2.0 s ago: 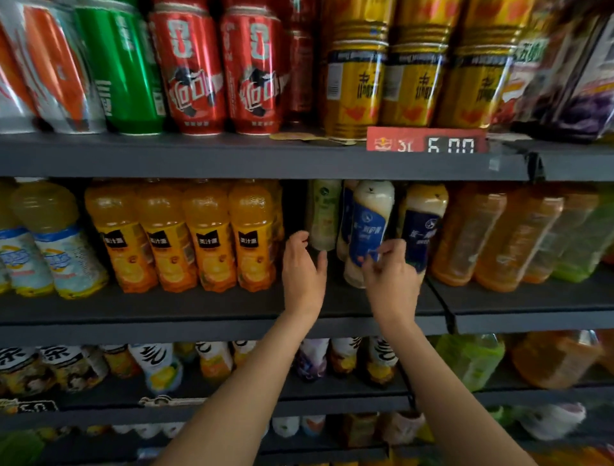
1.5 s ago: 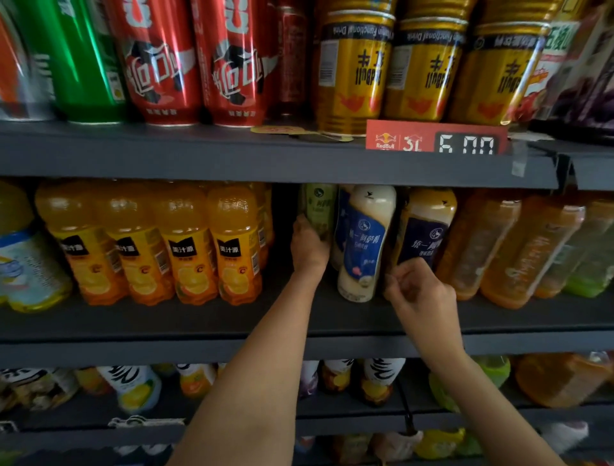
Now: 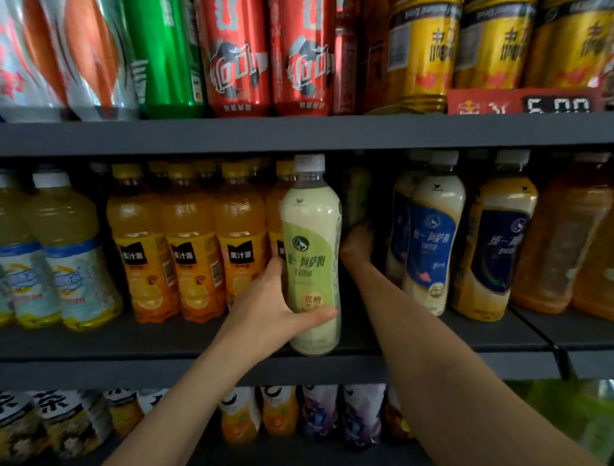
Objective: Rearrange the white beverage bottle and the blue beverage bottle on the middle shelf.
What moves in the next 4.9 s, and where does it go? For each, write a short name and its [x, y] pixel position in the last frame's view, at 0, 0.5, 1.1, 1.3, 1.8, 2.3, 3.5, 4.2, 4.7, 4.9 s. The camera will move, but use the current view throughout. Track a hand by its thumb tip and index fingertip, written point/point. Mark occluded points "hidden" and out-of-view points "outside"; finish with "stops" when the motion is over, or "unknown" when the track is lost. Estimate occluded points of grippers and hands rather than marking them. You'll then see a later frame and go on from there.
pale green milk tea bottle: [311, 261] [309, 260] [311, 261] [311, 261] [312, 262] [368, 244] [373, 238] stops
pale green milk tea bottle: [356, 202] [359, 225] [361, 230] [364, 229] [366, 230] hidden hidden hidden [348, 228] [348, 228]
tan milk tea bottle with navy label: [496, 242] [496, 242] [496, 242] [496, 242] [496, 242] [496, 242] [493, 240] [516, 231] [432, 268] [432, 268]
left hand: [337, 310]/[307, 255] [337, 309]/[299, 256] [335, 307]/[299, 256] [336, 309]/[298, 262] [336, 308]/[295, 270] [391, 282]/[339, 256] [444, 297]/[402, 261] [403, 316]/[397, 285] [162, 450]/[151, 426] [160, 442]/[134, 417]
right hand: [357, 231]/[367, 223] [335, 268]/[376, 249] [342, 282]/[376, 256] [342, 278]/[378, 254] [351, 292]/[384, 259] [419, 278]/[455, 257] [459, 300]/[495, 270] [482, 294]/[510, 268] [275, 445]/[295, 434] outside/[233, 439]

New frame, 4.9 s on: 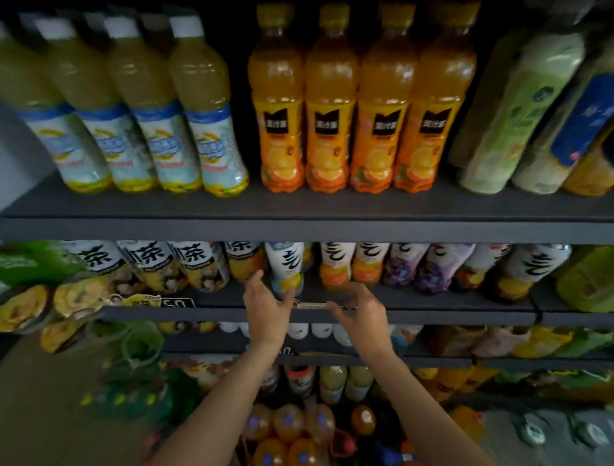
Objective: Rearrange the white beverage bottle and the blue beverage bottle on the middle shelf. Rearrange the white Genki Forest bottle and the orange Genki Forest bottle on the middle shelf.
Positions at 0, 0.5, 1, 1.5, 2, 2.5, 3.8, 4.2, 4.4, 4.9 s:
white and blue lemon Genki Forest bottle: [286, 266] [305, 263] [308, 261] [309, 260] [306, 256] [305, 251] [308, 257] [320, 263] stops
white and blue lemon Genki Forest bottle: hidden [271, 250] [272, 236] [280, 245] [269, 253] [268, 254] [245, 263] [242, 264] [239, 264] [223, 264]
left hand: [290, 284]/[261, 268] [303, 283]/[295, 258] [295, 252]/[289, 233] [292, 257]/[276, 249] [281, 268]/[261, 256] [275, 269]/[255, 257] [255, 282]/[236, 265] [251, 282]/[232, 263] [248, 282]/[230, 263] [232, 282]/[213, 262]
right hand: [327, 300]/[344, 284] [290, 276]/[313, 248] [289, 271]/[322, 257] [292, 272]/[320, 264] [293, 272]/[318, 260] [295, 267]/[313, 258] [298, 278]/[312, 269] [307, 285]/[321, 272] [307, 284]/[322, 275] [255, 278]/[269, 274]

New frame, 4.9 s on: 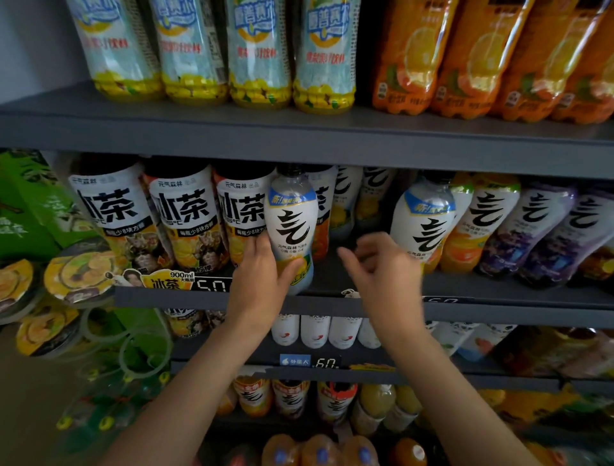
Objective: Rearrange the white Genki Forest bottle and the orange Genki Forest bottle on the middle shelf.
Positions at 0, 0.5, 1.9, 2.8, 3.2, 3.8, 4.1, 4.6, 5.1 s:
white and blue lemon Genki Forest bottle: [420, 231] [420, 231] [420, 231] [420, 231] [417, 236] [398, 228] [392, 222] [391, 213] [389, 215]
white and blue lemon Genki Forest bottle: [292, 229] [289, 233] [290, 231] [287, 231] [356, 227] [349, 212] [343, 215] [345, 214] [349, 216]
left hand: [301, 253]/[273, 228] [296, 260]/[275, 232] [298, 254]/[275, 223] [299, 257]/[280, 231] [360, 249]/[337, 223] [356, 235]/[333, 219] [352, 238]/[326, 216] [354, 236]/[325, 213] [263, 234]/[225, 227]
right hand: [341, 245]/[357, 244] [306, 231]/[324, 205] [336, 218]/[361, 203] [342, 212]/[348, 216] [408, 250]/[442, 241] [373, 248]/[408, 242] [370, 242]/[403, 238] [372, 232]/[402, 227] [312, 240]/[320, 237]

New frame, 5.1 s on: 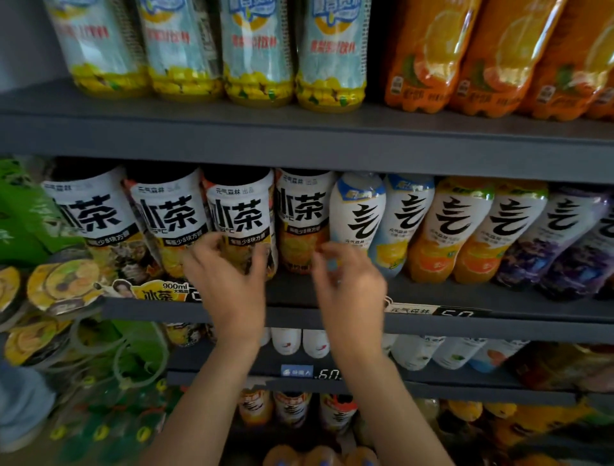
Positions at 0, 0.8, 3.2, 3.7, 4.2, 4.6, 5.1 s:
large iced tea bottle with orange and white label: [304, 219] [298, 216] [293, 227] stops
large iced tea bottle with yellow and white label: [243, 221] [231, 216] hidden [224, 215] [226, 220] stops
large iced tea bottle with yellow and white label: [171, 219] [171, 219] [161, 216] [160, 211] [161, 228] stops
left hand: [262, 243]/[221, 236] [253, 241]/[204, 217] [195, 245]/[139, 231] [189, 243]/[133, 217] [261, 252]/[203, 234] [263, 259]/[229, 242] [353, 261]/[326, 231]
right hand: [316, 252]/[325, 247] [285, 239]/[325, 214] unknown

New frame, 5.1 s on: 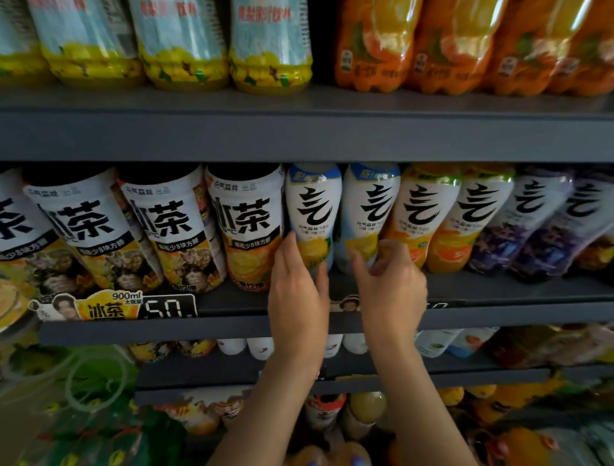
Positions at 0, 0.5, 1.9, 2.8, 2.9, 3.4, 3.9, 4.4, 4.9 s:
orange Genki Forest bottle: [419, 213] [419, 213] [415, 214] [429, 221] [429, 223] [423, 217] [427, 223] stops
orange Genki Forest bottle: [470, 217] [470, 217] [460, 217] [468, 222] [482, 221] stops
purple Genki Forest bottle: [520, 219] [520, 219] [520, 219] [520, 219] [520, 219] [520, 219] [520, 219] [515, 216] [492, 211]
purple Genki Forest bottle: [566, 228] [566, 228] [566, 228] [566, 228] [566, 228] [566, 228] [566, 228] [568, 220] [563, 212]
left hand: [321, 260]/[290, 229] [325, 250]/[288, 229] [426, 242]/[381, 228] [424, 256]/[379, 231] [386, 251]/[344, 238] [380, 245]/[336, 238] [390, 247]/[359, 238] [547, 253]/[505, 218] [523, 240]/[484, 233]
right hand: [349, 244]/[378, 240] [346, 238]/[372, 244] [444, 240]/[463, 234] [463, 246]/[479, 243] [488, 240]/[491, 244] [406, 251]/[406, 253] [452, 240]/[450, 251] [557, 239]/[586, 244] [556, 242]/[579, 242]

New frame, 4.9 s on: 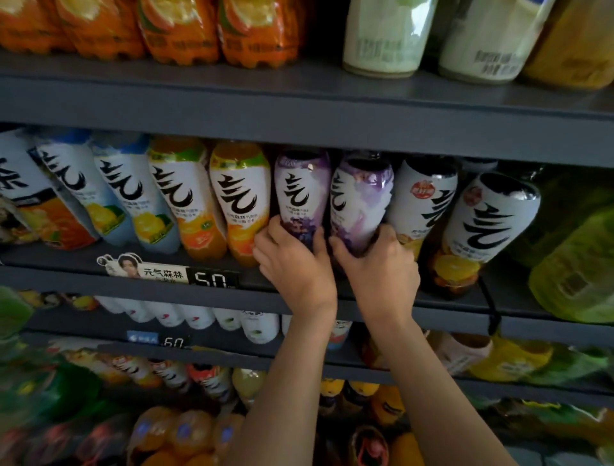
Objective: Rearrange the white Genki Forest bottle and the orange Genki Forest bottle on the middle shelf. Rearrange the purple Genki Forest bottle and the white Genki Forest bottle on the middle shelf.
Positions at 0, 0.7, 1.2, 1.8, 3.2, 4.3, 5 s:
purple Genki Forest bottle: [360, 204] [361, 203] [356, 203] [355, 202] [345, 200] stops
dark cola Genki Forest bottle with white label: [420, 207] [420, 207] [420, 207] [420, 207] [408, 225] [397, 229] [398, 229]
dark cola Genki Forest bottle with white label: [483, 229] [483, 229] [483, 229] [483, 229] [525, 223] stops
dark cola Genki Forest bottle with white label: [472, 171] [472, 171] [472, 171] [472, 171] [472, 171] [470, 197] [470, 195]
left hand: [317, 230]/[279, 218] [316, 237]/[271, 215] [312, 236]/[272, 216] [312, 234]/[274, 212] [415, 267]/[372, 239] [402, 273]/[372, 242] [402, 274]/[372, 242]
right hand: [334, 233]/[372, 238] [330, 241]/[367, 245] [327, 239]/[361, 244] [328, 236]/[362, 240] [478, 248]/[534, 243] [429, 236]/[468, 216] [432, 234]/[459, 221]

